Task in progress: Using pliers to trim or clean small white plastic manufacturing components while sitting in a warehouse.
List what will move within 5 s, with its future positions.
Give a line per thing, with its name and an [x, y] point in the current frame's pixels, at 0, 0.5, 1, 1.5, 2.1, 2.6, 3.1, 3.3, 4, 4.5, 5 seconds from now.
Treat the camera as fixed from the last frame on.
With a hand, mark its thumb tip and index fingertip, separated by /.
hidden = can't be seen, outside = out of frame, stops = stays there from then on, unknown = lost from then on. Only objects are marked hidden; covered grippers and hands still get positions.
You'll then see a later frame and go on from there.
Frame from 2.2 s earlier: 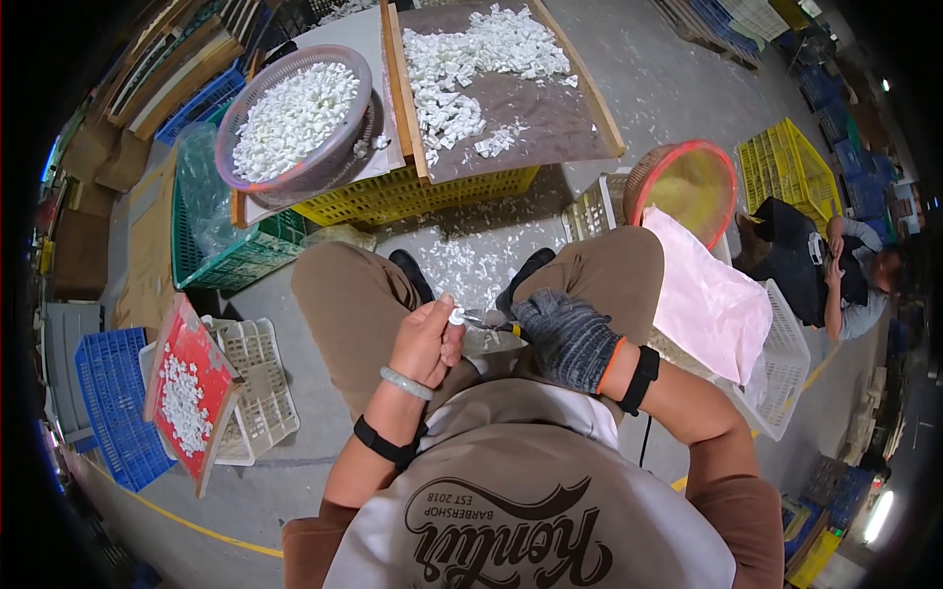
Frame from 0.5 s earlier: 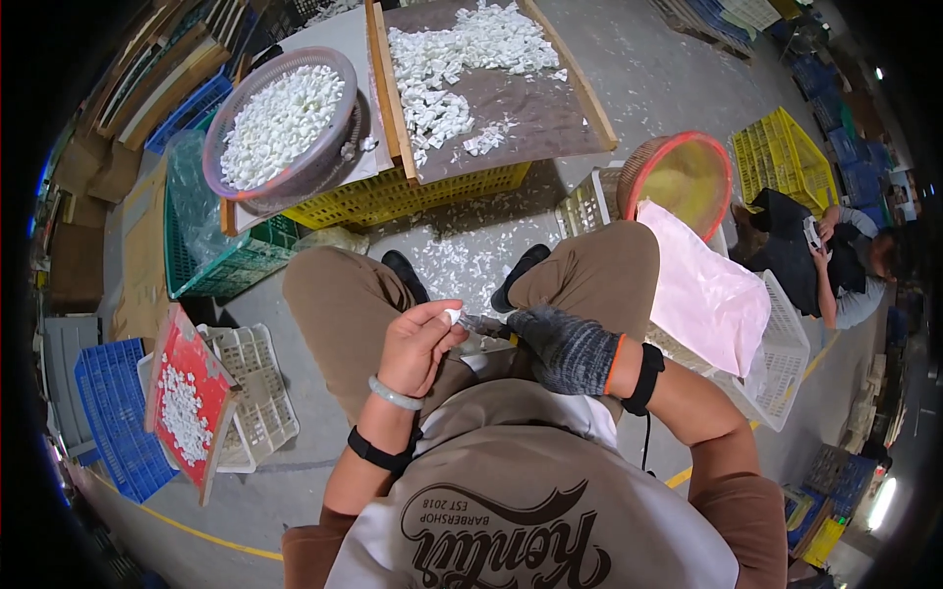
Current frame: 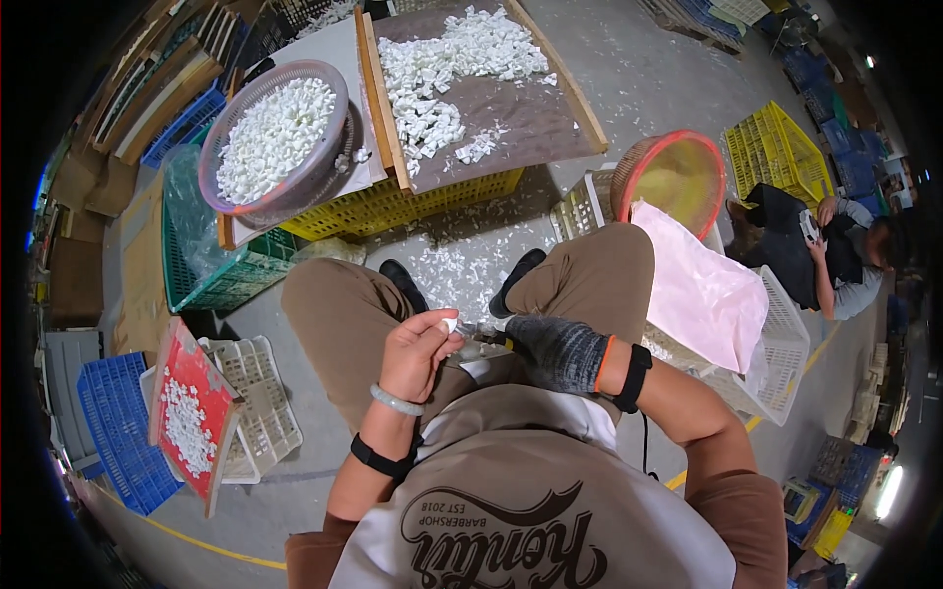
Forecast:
yellow and black cutting pliers: [498, 337] [497, 335] [502, 328] [497, 333] [496, 337] [467, 307] [465, 291] [469, 285] [470, 285] [518, 276] [523, 282]
small white plastic component: [451, 324] [449, 322] [443, 316] [446, 320] [448, 318] [409, 309] [413, 273] [414, 266] [373, 255] [363, 224] hidden
left hand: [443, 324]/[452, 314] [442, 322]/[452, 313] [432, 316]/[443, 306] [433, 318]/[442, 308] [437, 319]/[446, 305] [400, 300]/[413, 300] [399, 279]/[414, 268] [401, 270]/[413, 254] [364, 250]/[372, 239] [358, 229]/[361, 215] [315, 184]/[328, 174]
right hand: [523, 361]/[518, 344] [525, 356]/[521, 337] [527, 350]/[520, 341] [527, 359]/[509, 347] [517, 365]/[506, 347] [480, 348]/[476, 330] [468, 323]/[468, 312] [477, 316]/[475, 312] [472, 317]/[470, 309] [520, 315]/[516, 304] [517, 307]/[516, 302]

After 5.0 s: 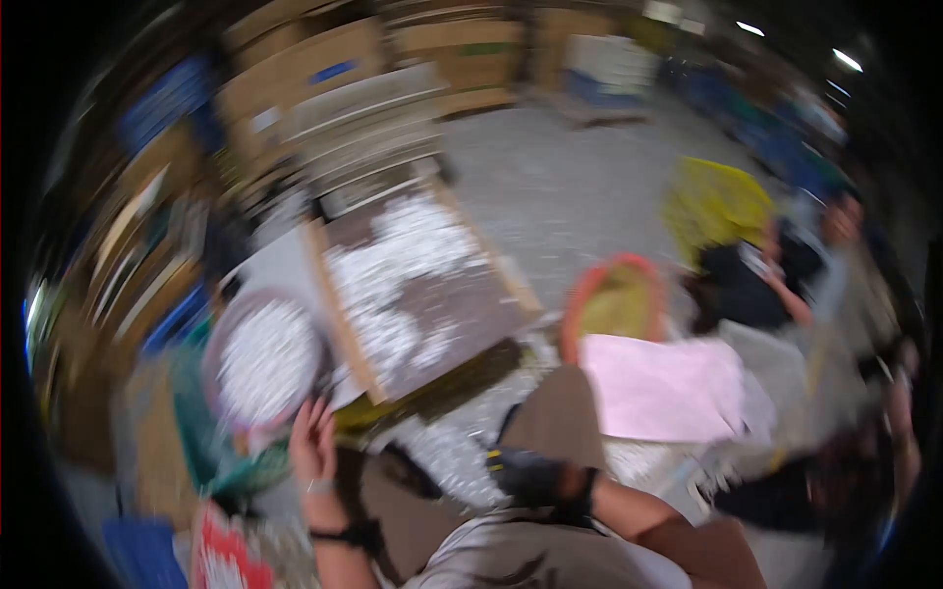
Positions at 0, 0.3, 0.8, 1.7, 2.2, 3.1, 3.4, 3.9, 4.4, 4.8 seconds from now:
yellow and black cutting pliers: [492, 455] [459, 446] [474, 420] [473, 433] [470, 432] [465, 433] [457, 430] [449, 427] [438, 433] [475, 433]
left hand: [304, 414]/[311, 401] [355, 453]/[364, 446] [381, 482]/[390, 481] [418, 479]/[423, 474] [396, 479]/[407, 467] [416, 477]/[424, 469] [415, 480]/[421, 473] [412, 487]/[418, 481] [416, 495]/[422, 485] [424, 491]/[429, 478]
right hand: [493, 476]/[491, 471] [465, 472]/[460, 471] [453, 462]/[455, 460] [467, 462]/[470, 461] [462, 462]/[465, 461] [463, 462]/[465, 460] [452, 454]/[454, 453] [449, 452]/[452, 451] [449, 456]/[452, 455] [467, 459]/[470, 457]

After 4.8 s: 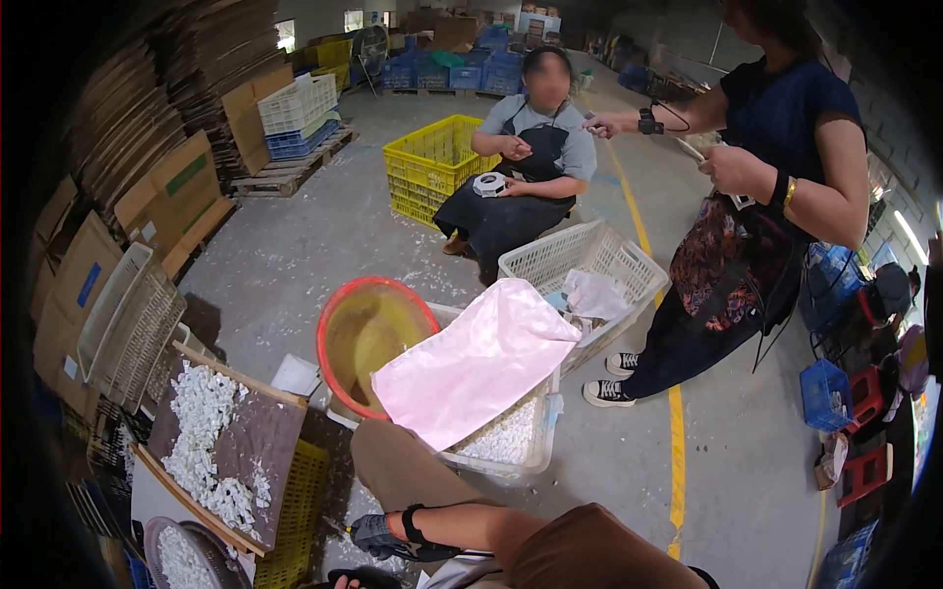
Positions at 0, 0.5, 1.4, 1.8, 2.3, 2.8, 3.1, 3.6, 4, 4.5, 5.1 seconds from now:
yellow and black cutting pliers: [345, 529] [348, 527] [333, 549] [339, 539] [327, 531] [339, 544] hidden hidden hidden hidden [261, 498]
left hand: outside outside/[346, 583] outside outside/[344, 588] outside outside outside [315, 585]/[314, 574] [315, 568]/[318, 559] [311, 564]/[315, 561] [328, 579]/[327, 570]
right hand: [360, 552]/[359, 549] [363, 550]/[363, 549] [360, 564]/[362, 563] [370, 555]/[369, 555] [387, 519]/[383, 519] [398, 500]/[392, 500] [402, 481]/[396, 481] [405, 443]/[399, 442] [413, 407]/[406, 406] [356, 508]/[351, 509] [274, 509]/[267, 498]

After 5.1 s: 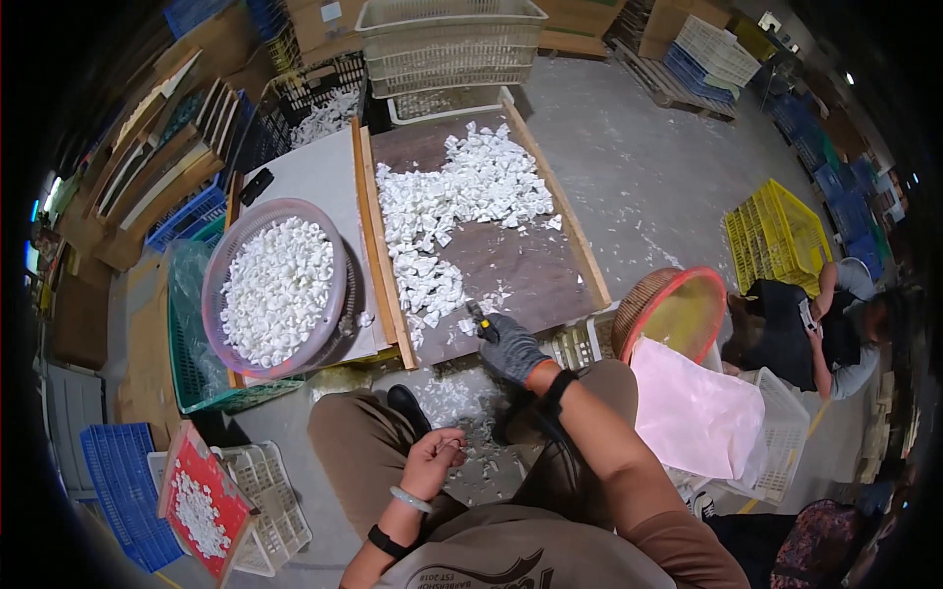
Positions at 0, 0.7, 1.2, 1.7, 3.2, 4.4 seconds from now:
yellow and black cutting pliers: [480, 320] [461, 304] [477, 362] [498, 456] [502, 486] [505, 486]
small white plastic component: hidden hidden [449, 409] [440, 457] [451, 489] [444, 482]
left hand: [454, 445]/[462, 437] [460, 440]/[468, 432] [448, 430]/[449, 417] [430, 459]/[436, 445] [439, 486]/[448, 479] [434, 487]/[439, 473]
right hand: [480, 341]/[484, 325] [464, 320]/[472, 306] [462, 388]/[463, 382] [498, 494]/[489, 480] [514, 504]/[512, 491] [520, 510]/[510, 505]

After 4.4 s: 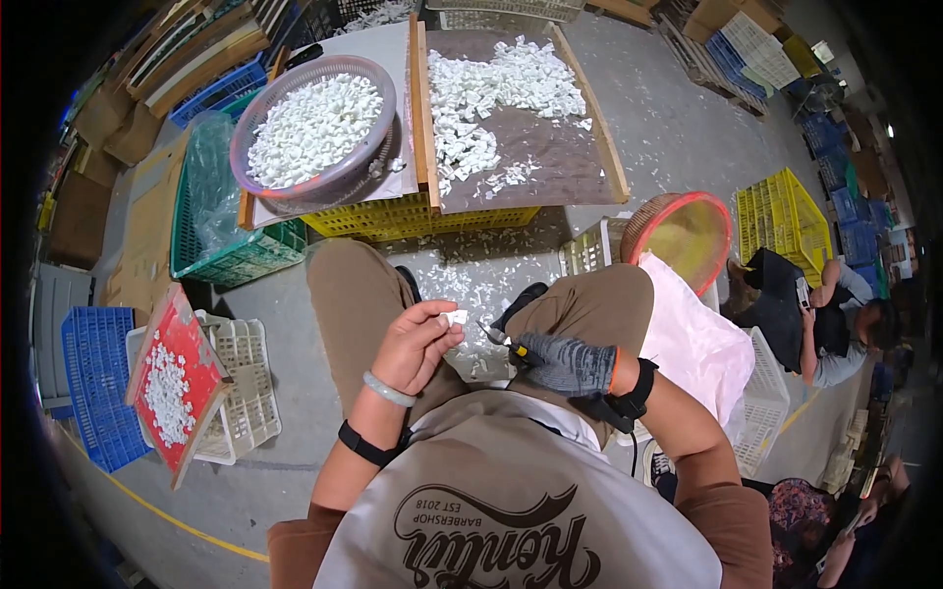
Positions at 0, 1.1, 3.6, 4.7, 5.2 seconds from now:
yellow and black cutting pliers: [513, 345] [484, 348] hidden hidden [479, 341]
right hand: [525, 374]/[514, 368] [503, 367]/[501, 355] unknown

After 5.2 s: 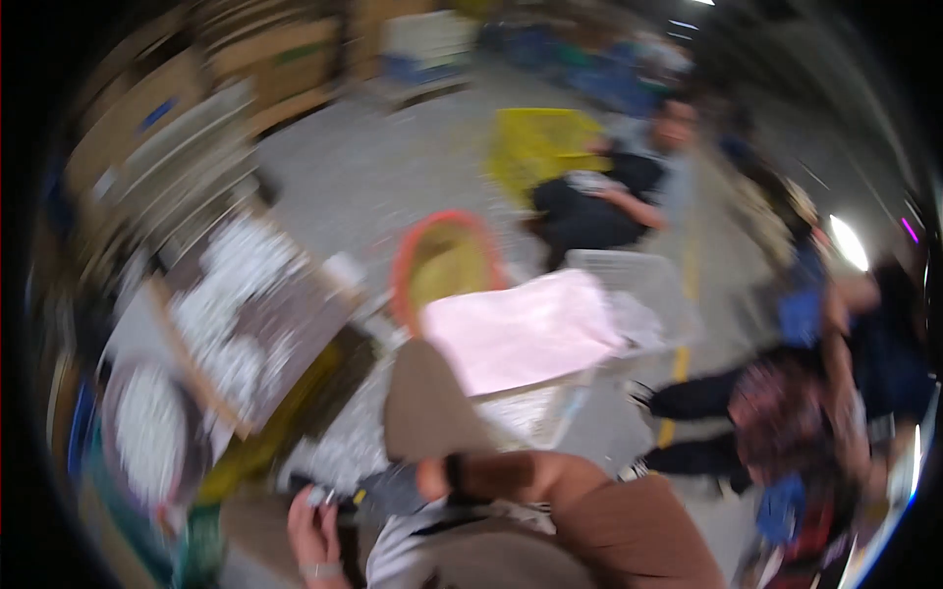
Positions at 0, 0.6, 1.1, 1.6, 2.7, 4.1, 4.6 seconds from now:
yellow and black cutting pliers: [352, 498] [371, 490] [373, 486] [373, 481] [370, 482] [365, 490] [368, 492]
left hand: [311, 503]/[310, 491] [311, 499]/[314, 492] [315, 500]/[317, 492] [316, 501]/[318, 493] [311, 506]/[311, 493] [316, 504]/[328, 503] [314, 507]/[316, 500]
right hand: [384, 518]/[375, 509] [394, 505]/[374, 498] [395, 498]/[380, 489] [397, 495]/[381, 479] [397, 493]/[377, 482] [387, 488]/[373, 474] [396, 497]/[376, 485]

